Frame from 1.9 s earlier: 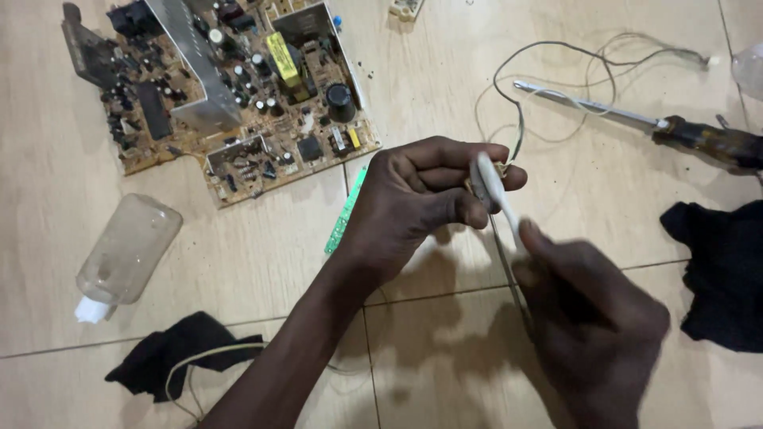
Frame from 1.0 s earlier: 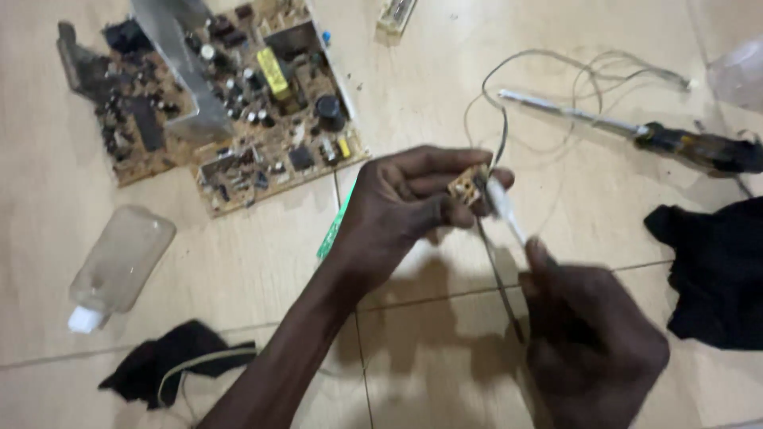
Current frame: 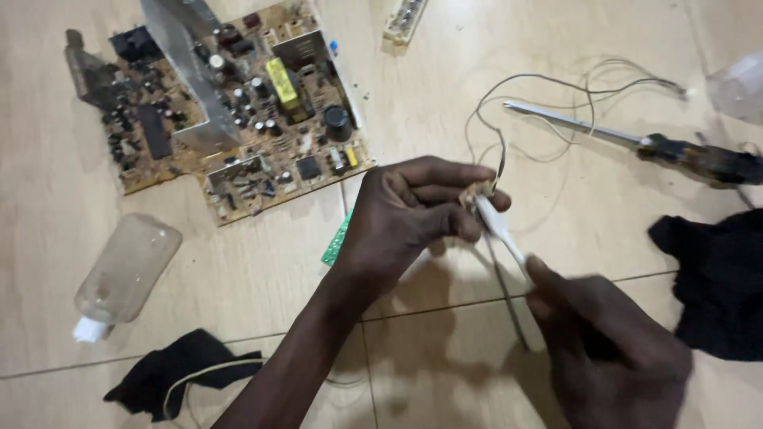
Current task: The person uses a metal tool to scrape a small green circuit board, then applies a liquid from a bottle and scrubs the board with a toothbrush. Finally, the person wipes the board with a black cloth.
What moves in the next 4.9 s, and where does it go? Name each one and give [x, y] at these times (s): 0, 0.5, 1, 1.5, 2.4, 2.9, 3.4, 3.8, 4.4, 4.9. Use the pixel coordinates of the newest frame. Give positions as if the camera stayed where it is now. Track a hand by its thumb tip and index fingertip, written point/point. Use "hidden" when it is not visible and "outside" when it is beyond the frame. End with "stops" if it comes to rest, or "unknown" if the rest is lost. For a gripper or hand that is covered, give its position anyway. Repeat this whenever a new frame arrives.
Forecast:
white and green toothbrush: [525, 263] [526, 263] [510, 254] [521, 257] [530, 275] [519, 266] [532, 255] [539, 265] [511, 252] [495, 224]
small circuit board with wires and white plug: [477, 195] [476, 200] [482, 200] [490, 202] [486, 216] [491, 226] [488, 220] [483, 204] [484, 192] [472, 194]
left hand: [481, 218]/[493, 180] [481, 225]/[486, 184] [486, 233]/[487, 192] [486, 235]/[492, 197] [487, 241]/[497, 204] [489, 242]/[502, 209] [493, 239]/[500, 200] [493, 229]/[499, 188] [489, 219]/[482, 176] [464, 184]/[480, 160]
right hand: [532, 293]/[531, 263] [526, 301]/[526, 267] [520, 291]/[527, 264] [539, 310]/[530, 271] [536, 295]/[535, 268] [533, 309]/[532, 265] [544, 286]/[543, 255] [547, 281]/[551, 259] [504, 283]/[521, 248] [490, 259]/[502, 231]

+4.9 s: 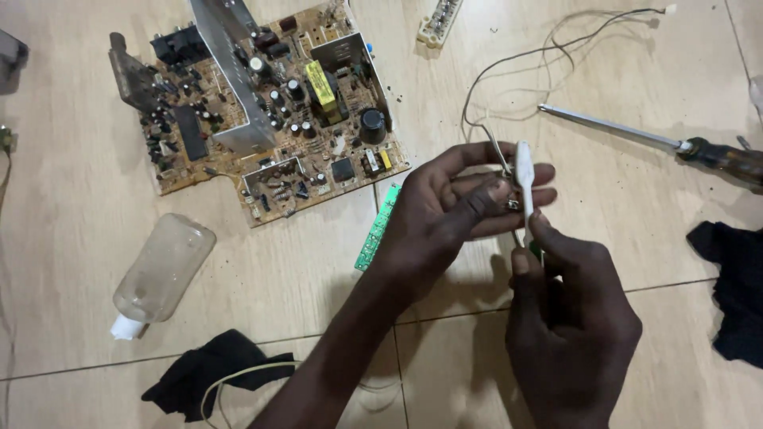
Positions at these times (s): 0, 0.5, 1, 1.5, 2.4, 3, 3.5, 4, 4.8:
white and green toothbrush: [529, 223] [513, 245] [523, 231] [509, 235] [505, 211] [568, 282] [525, 258] [555, 271] [637, 269]
small circuit board with wires and white plug: [510, 192] [498, 174] [503, 177] [491, 168] [488, 165] [501, 186] [497, 184] [516, 188] [510, 198]
left hand: [504, 182]/[517, 157] [493, 174]/[515, 138] [495, 174]/[515, 139] [489, 164]/[509, 132] [490, 166]/[509, 134] [492, 190]/[497, 162] [496, 191]/[490, 169] [512, 201]/[512, 174] [503, 174]/[519, 178]
right hand: [525, 258]/[537, 230] [511, 275]/[521, 244] [520, 264]/[531, 235] [503, 271]/[513, 244] [503, 254]/[508, 225] [578, 306]/[582, 285] [536, 281]/[540, 260] [562, 289]/[564, 267] [636, 275]/[651, 263]

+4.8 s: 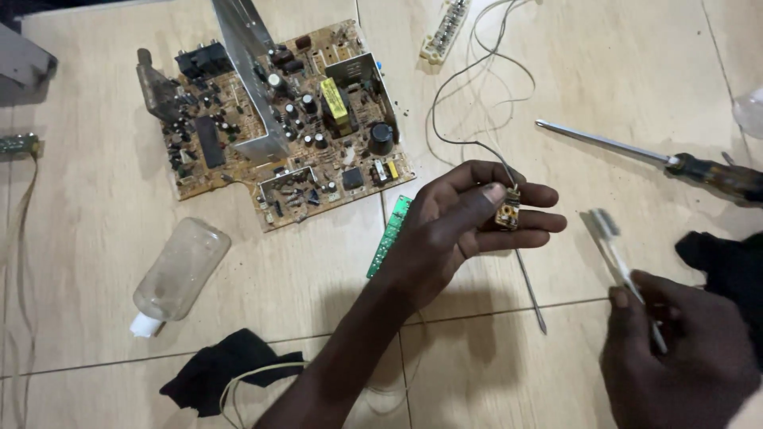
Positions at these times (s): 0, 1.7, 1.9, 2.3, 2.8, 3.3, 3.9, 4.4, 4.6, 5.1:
white and green toothbrush: [627, 279] [550, 262] stops
small circuit board with wires and white plug: [508, 211] [523, 205] [517, 205] [496, 202] [495, 191] [507, 239] [504, 248] [529, 309] [588, 315] [502, 371]
large black cloth: [732, 265] hidden outside [745, 149] [607, 106] [664, 248] [501, 181] [726, 281] outside [715, 278]
left hand: [502, 189]/[517, 193] [521, 189]/[523, 178] [515, 188]/[523, 176] [519, 192]/[521, 192] [512, 189]/[509, 190] [532, 233]/[521, 240] [533, 237]/[516, 258] [573, 263]/[550, 254] [563, 195]/[539, 208] [538, 246]/[549, 262]

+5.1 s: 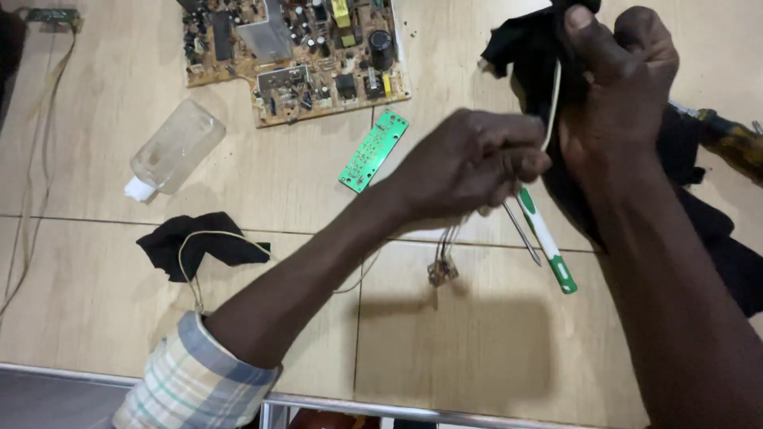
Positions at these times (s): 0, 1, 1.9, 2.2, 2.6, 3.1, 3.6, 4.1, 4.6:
small circuit board with wires and white plug: [442, 273] [509, 287] [436, 289] [415, 302] [454, 305] [449, 335] [440, 252] [429, 345] [422, 345]
large black cloth: [674, 191] [681, 139] [673, 154] [666, 146] [669, 150] [664, 147] [665, 142] [678, 139] [668, 143]
left hand: [505, 156]/[508, 165] [553, 68]/[528, 101] [514, 105]/[534, 121] [517, 80]/[499, 121] [528, 79]/[523, 114] [532, 66]/[509, 116] [527, 82]/[517, 106] [500, 46]/[482, 107] [508, 60]/[487, 117]
right hand: [568, 22]/[632, 66] [552, 13]/outside outside outside/[572, 22] outside [528, 9]/[534, 10] [532, 2]/[534, 8] outside [540, 22]/[563, 17]

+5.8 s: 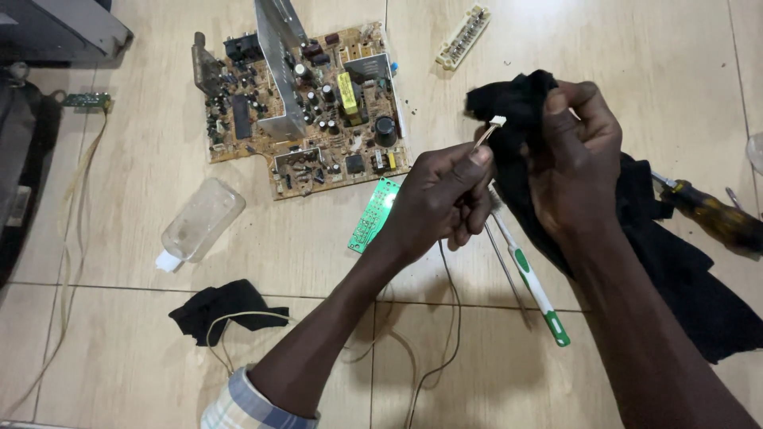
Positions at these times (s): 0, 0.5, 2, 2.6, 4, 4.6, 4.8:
left hand: [489, 154]/[473, 195] [496, 159]/[495, 186] [488, 162]/[497, 166] [488, 160]/[487, 186] [485, 183]/[489, 197] stops
right hand: [551, 97]/[550, 104] [505, 127]/[518, 117] [497, 128]/[492, 117] [504, 149]/[498, 128] [504, 150]/[502, 134] [509, 161]/[507, 143] [517, 138]/[516, 120]

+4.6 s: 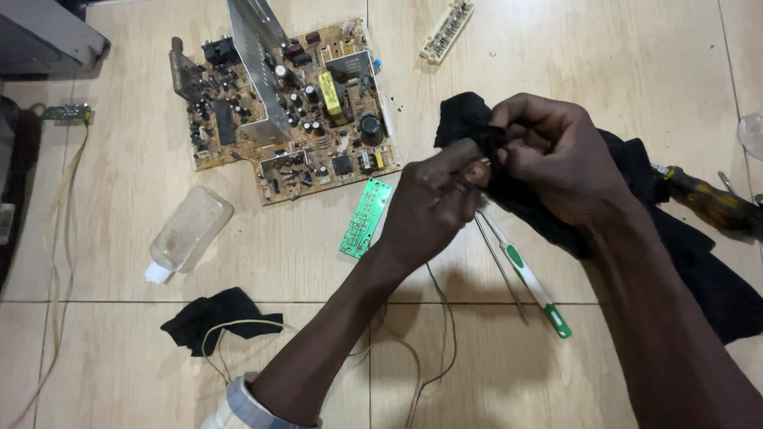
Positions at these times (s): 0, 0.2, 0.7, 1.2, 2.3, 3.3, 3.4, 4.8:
large black cloth: [641, 214] [639, 216] [629, 217] [626, 221] [624, 219] [626, 220] [621, 221] [626, 216]
left hand: [470, 179]/[470, 193] [470, 174]/[472, 192] [458, 178]/[462, 190] [454, 157]/[453, 176] [453, 154]/[455, 180] [457, 171]/[475, 177] [465, 169]/[481, 177] [464, 143]/[464, 181]
right hand: [498, 154]/[494, 135] [505, 130]/[502, 112] [489, 154]/[479, 125] [466, 149]/[480, 138] [485, 137]/[509, 137] [489, 128]/[483, 122] [499, 115]/[501, 120] [488, 130]/[479, 122]

